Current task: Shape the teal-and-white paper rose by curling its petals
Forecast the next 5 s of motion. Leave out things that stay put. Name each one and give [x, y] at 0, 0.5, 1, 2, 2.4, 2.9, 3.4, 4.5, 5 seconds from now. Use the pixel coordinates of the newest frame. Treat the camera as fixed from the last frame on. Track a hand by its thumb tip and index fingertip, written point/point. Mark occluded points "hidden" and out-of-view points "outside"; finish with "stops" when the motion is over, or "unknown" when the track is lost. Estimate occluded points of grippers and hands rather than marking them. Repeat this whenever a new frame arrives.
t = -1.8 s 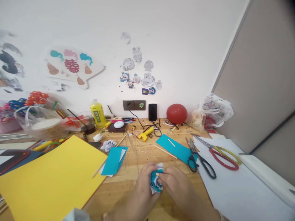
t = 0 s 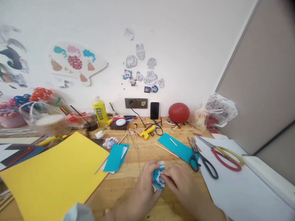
short wooden stick: hidden hidden hidden [167, 179] [168, 182] [170, 187] [172, 193] [170, 171] [169, 176]
left hand: [156, 183]/[160, 168] [157, 184]/[161, 167] [157, 184]/[161, 167] [163, 189]/[163, 168] [162, 190]/[165, 169] [162, 189]/[163, 167] [165, 188]/[165, 169] [164, 186]/[159, 159] [167, 185]/[160, 162]
right hand: [163, 174]/[165, 182] [163, 173]/[163, 178] [165, 172]/[163, 174] [169, 178]/[166, 181] [167, 181]/[168, 185] [168, 176]/[168, 180] [167, 177]/[167, 183] [169, 170]/[169, 171] [165, 177]/[162, 174]

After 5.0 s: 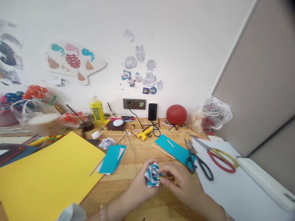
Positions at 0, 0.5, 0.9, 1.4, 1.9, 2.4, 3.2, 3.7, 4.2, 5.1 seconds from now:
teal-and-white paper rose: [153, 175] [154, 176] [154, 175] [154, 174] [154, 176] [154, 177] [152, 176] [153, 175] [147, 167] [153, 172]
short wooden stick: [166, 177] [162, 177] [163, 178] [163, 177] hidden hidden hidden hidden hidden [162, 160]
left hand: [163, 186]/[156, 164] [160, 191]/[159, 166] [162, 187]/[157, 165] [157, 183]/[156, 164] [160, 188]/[158, 165] [159, 191]/[158, 165] [156, 180]/[152, 165] [157, 183]/[154, 163] [158, 172]/[150, 162] [149, 159]/[161, 177]
right hand: [161, 178]/[158, 176] [161, 178]/[158, 178] [158, 178]/[158, 184] [160, 176]/[158, 180] [162, 181]/[159, 187] [168, 180]/[161, 177] [161, 167]/[162, 172] [160, 165]/[163, 173] [165, 160]/[163, 161] [156, 178]/[155, 165]

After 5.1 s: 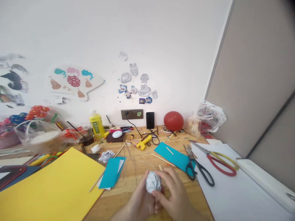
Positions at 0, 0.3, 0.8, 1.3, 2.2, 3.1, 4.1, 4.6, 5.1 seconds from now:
teal-and-white paper rose: [153, 182] [153, 183] [145, 178] [138, 174] [139, 183] [137, 182] [141, 184] stops
right hand: [156, 189]/[155, 174] [157, 191]/[154, 175] [164, 179]/[155, 171] [149, 172]/[144, 169] [148, 181]/[145, 177] [147, 182]/[149, 186] [148, 179]/[153, 186] [148, 181]/[151, 186] [147, 181]/[151, 188]

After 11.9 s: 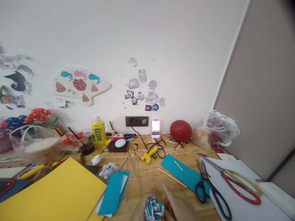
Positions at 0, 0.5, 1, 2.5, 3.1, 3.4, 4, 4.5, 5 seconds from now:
teal-and-white paper rose: [154, 210] [152, 215] [151, 212] [153, 208] [155, 204] [153, 201] [154, 205] [154, 210] [153, 208]
short wooden stick: hidden [170, 194] [170, 194] [168, 189] [168, 190] [169, 203] [168, 213] [176, 219] [169, 210]
right hand: [166, 212]/[157, 182] [162, 217]/[153, 207] outside/[153, 212] [168, 202]/[163, 191] [176, 190]/[173, 195] [173, 199]/[171, 204] [174, 206]/[171, 215] [174, 216]/[171, 211] [171, 211]/[162, 202]

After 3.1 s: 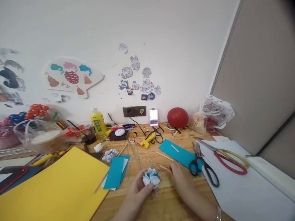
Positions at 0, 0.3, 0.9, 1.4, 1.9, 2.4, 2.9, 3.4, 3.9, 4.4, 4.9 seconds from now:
teal-and-white paper rose: [151, 179] [149, 176] [150, 179] [151, 184] [150, 182] [151, 183] [153, 186] [155, 185] [151, 183] [151, 185] [150, 187]
short wooden stick: [165, 168] [162, 176] [161, 184] [169, 188] [164, 182] [163, 180] [164, 182] [165, 183] [166, 184] [168, 187] [169, 191]
left hand: [152, 181]/[151, 170] [153, 180]/[150, 169] [151, 178]/[153, 174] [157, 193]/[153, 175] [158, 189]/[151, 173] [157, 189]/[151, 175] [158, 191]/[155, 180] [150, 181]/[153, 171] [158, 187]/[153, 174] [157, 189]/[153, 175] [155, 192]/[152, 176]
right hand: [172, 169]/[169, 173] [167, 174]/[165, 178] [168, 179]/[165, 186] [168, 187]/[166, 183] [166, 183]/[158, 177] [162, 184]/[155, 178] [162, 181]/[162, 189] [163, 179]/[164, 187] [163, 182]/[159, 186] [163, 184]/[155, 182] [163, 188]/[153, 184]

